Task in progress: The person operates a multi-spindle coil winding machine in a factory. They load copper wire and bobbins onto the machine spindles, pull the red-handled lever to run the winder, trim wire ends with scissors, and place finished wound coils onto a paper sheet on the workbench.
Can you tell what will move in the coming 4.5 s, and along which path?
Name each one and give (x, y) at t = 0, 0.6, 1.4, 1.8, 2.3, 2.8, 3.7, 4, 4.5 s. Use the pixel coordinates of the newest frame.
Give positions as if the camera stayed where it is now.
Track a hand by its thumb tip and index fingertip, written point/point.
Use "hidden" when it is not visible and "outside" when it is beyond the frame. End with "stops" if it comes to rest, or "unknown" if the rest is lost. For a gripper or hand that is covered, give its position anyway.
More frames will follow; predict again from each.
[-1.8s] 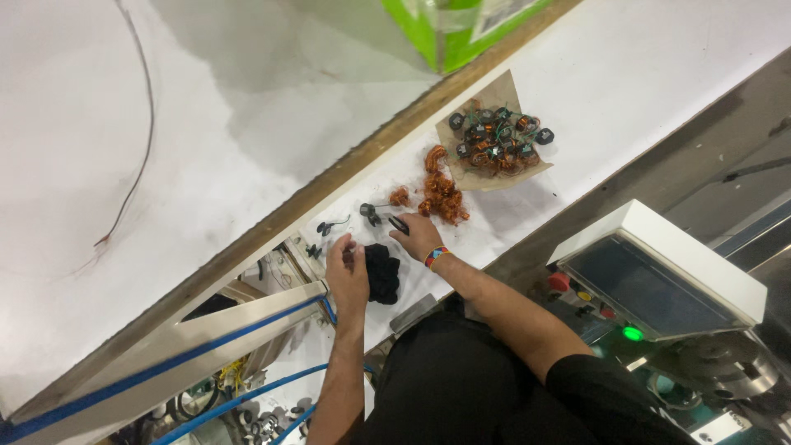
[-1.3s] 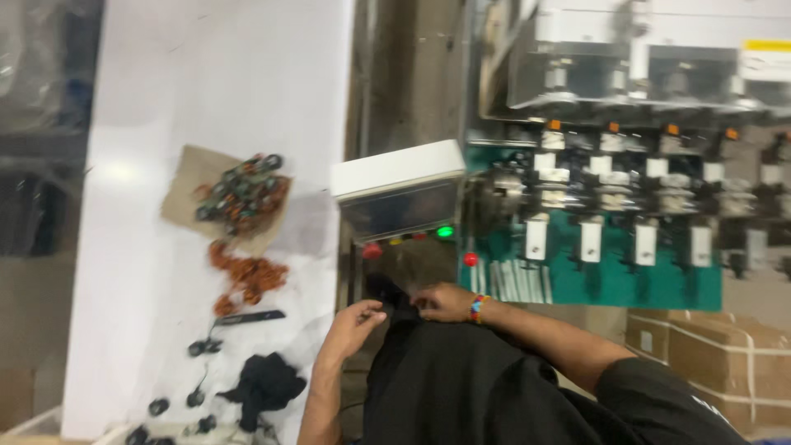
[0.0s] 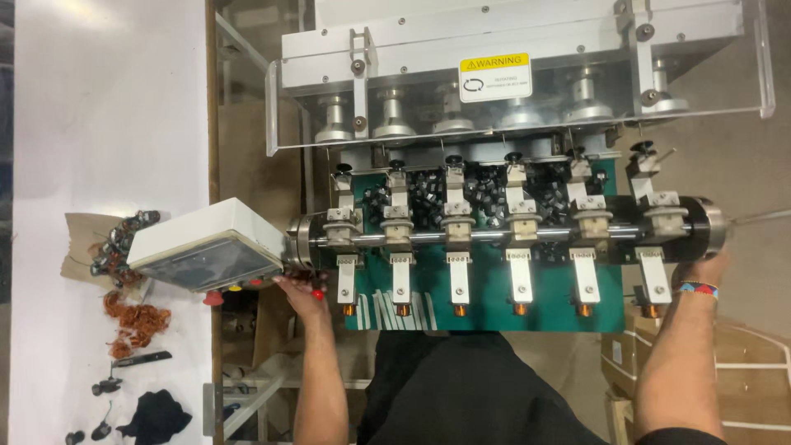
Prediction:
roll of white tape: hidden hidden (400, 266) (465, 311) (545, 353) (551, 354) (535, 352) (535, 365) (537, 355)
left hand: (266, 273)/(294, 260) (384, 329)/(383, 329) (383, 310)/(377, 301) (457, 308)/(452, 291) (535, 344)/(532, 335) (542, 362)/(539, 341) (545, 305)/(545, 288) (530, 348)/(521, 325) (529, 301)/(521, 290)
right hand: (736, 207)/(703, 191) (564, 284)/(569, 276) (402, 279)/(403, 273) (460, 327)/(467, 316) (538, 366)/(542, 355) (541, 367)/(546, 353) (532, 329)/(528, 341) (520, 357)/(520, 347) (533, 330)/(521, 344)

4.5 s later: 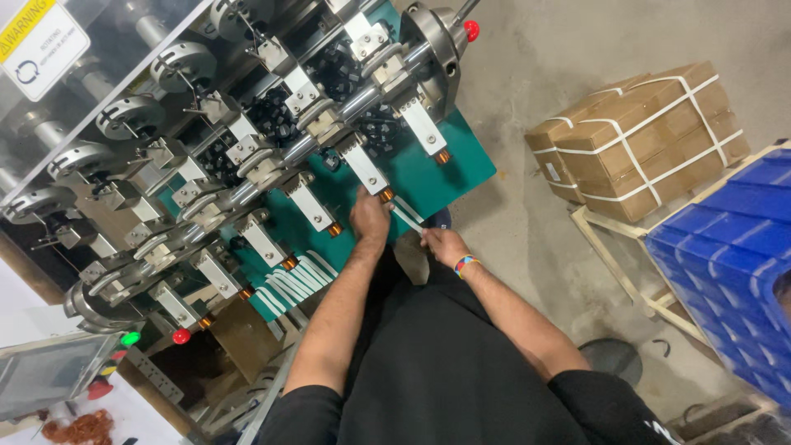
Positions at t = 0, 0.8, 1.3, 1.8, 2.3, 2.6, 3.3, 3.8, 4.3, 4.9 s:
roll of white tape: (429, 241) (421, 246) (409, 258) (409, 245) (411, 258) (409, 256) (400, 253) (413, 254) (390, 259) (398, 254)
white tape strip: hidden hidden hidden hidden (389, 239) (377, 224) (378, 225) (378, 225) hidden hidden
left hand: (396, 197)/(382, 191) (387, 202)/(377, 200) (401, 240)/(389, 236) (374, 211)/(357, 198) (375, 209)/(367, 215) (371, 212)/(353, 202) (358, 215)/(348, 204) (391, 265)/(380, 253) (380, 261)/(382, 259) (183, 396)/(204, 397)
right hand: (411, 222)/(413, 239) (403, 228)/(405, 244) (393, 260)/(395, 254) (390, 238)/(396, 243) (391, 241)/(388, 257) (390, 248)/(398, 259) (381, 238)/(383, 254) (407, 269)/(398, 255) (394, 282)/(387, 272) (389, 265)/(389, 255)

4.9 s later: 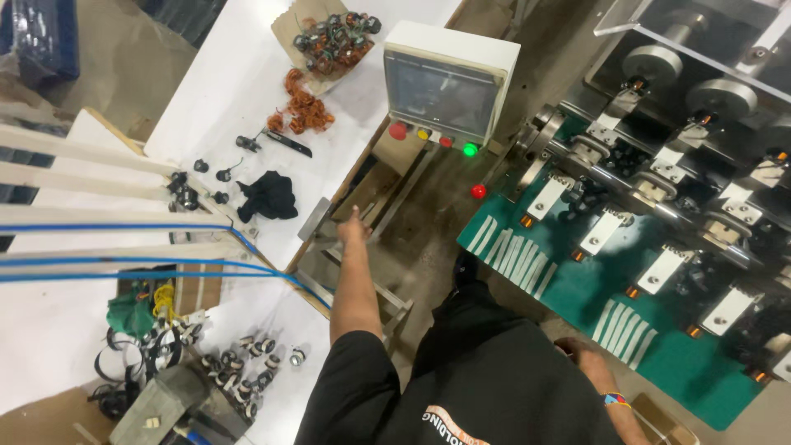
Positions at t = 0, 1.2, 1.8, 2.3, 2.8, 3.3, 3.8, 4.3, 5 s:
left hand: (362, 191)/(365, 209) (504, 309)/(501, 302) outside outside outside outside outside outside outside
right hand: (552, 347)/(552, 339) (715, 300)/(733, 286) outside outside outside outside outside outside outside

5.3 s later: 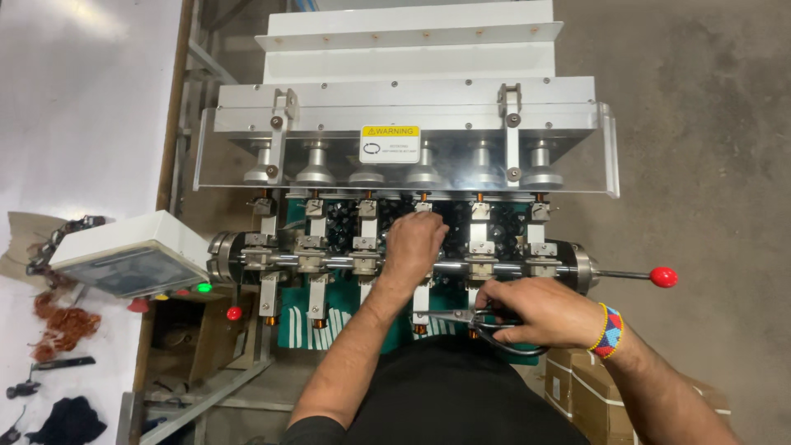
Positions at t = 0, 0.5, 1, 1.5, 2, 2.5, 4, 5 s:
black-handled scissors: (477, 320) (395, 252) (441, 329) (355, 255) (380, 320) (315, 259) hidden hidden
left hand: (445, 229)/(437, 226) (363, 219)/(357, 222) (387, 228)/(385, 226) (314, 219)/(305, 223) (324, 222)/(323, 219) (257, 211)/(256, 212) (399, 292)/(396, 285) (494, 335)/(489, 340)
right hand: (496, 339)/(482, 301) (408, 274)/(409, 241) (457, 347)/(443, 312) (368, 279)/(372, 241) (394, 335)/(383, 302) (332, 288)/(333, 247) (472, 297)/(478, 280) (522, 312)/(502, 317)

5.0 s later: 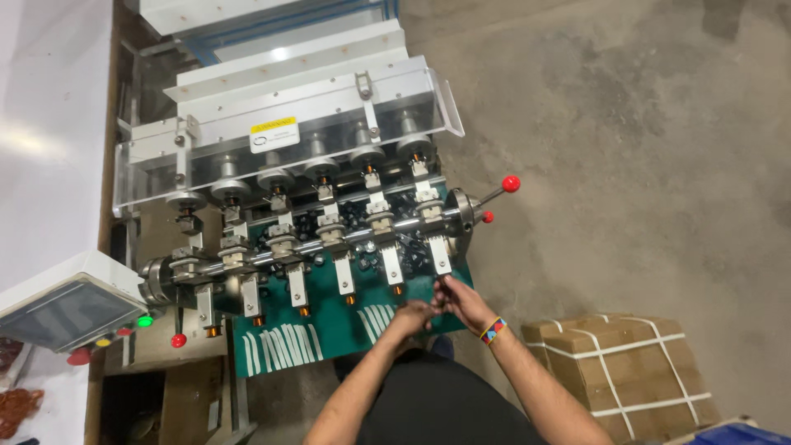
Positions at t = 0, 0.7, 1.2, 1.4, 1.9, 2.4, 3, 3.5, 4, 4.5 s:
copper coil on black bobbin: (442, 284) (347, 347) (344, 346) (355, 333) (346, 352) (342, 338) (327, 359) (325, 361) (411, 332) hidden
white tape strip: (401, 324) (401, 324) (401, 324) (401, 324) (401, 322) (352, 364) (325, 360) (328, 363) hidden hidden
left hand: (435, 306)/(433, 314) (335, 360)/(339, 338) (344, 359)/(351, 339) (352, 342)/(355, 321) (349, 361)/(344, 342) (342, 354)/(338, 325) (318, 356)/(332, 348) (327, 372)/(327, 338) (383, 364)/(373, 340) (370, 374)/(365, 357)
right hand: (448, 274)/(434, 284) (359, 341)/(355, 368) (355, 355)/(357, 356) (350, 362)/(352, 369) (396, 303)/(392, 298) (350, 347)/(349, 331) (337, 362)/(337, 357) (333, 354)/(337, 350) (405, 335)/(408, 327) (412, 284)/(403, 294)

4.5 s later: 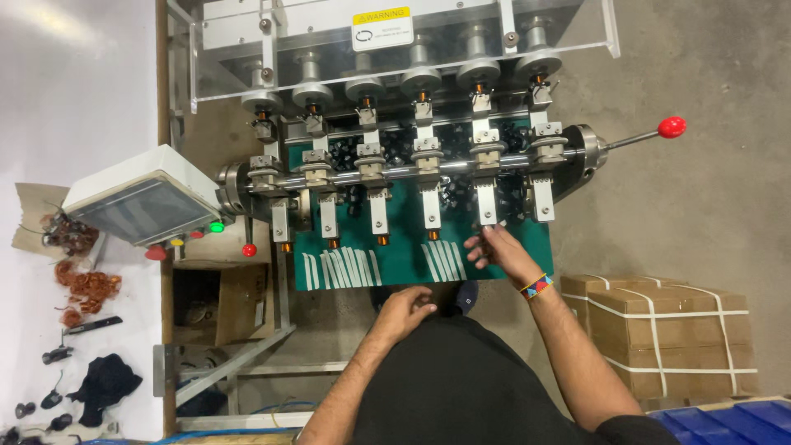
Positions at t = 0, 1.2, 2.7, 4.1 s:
copper coil on black bobbin: (489, 232) (363, 263) (447, 276) (426, 274)
white tape strip: (459, 261) (459, 261) (459, 261) (426, 303)
left hand: (434, 307)/(428, 290) (376, 274)/(383, 251) (440, 282)/(441, 263) (421, 293)/(428, 270)
right hand: (492, 224)/(478, 233) (402, 295)/(397, 300) (442, 304)/(444, 309) (432, 285)/(437, 267)

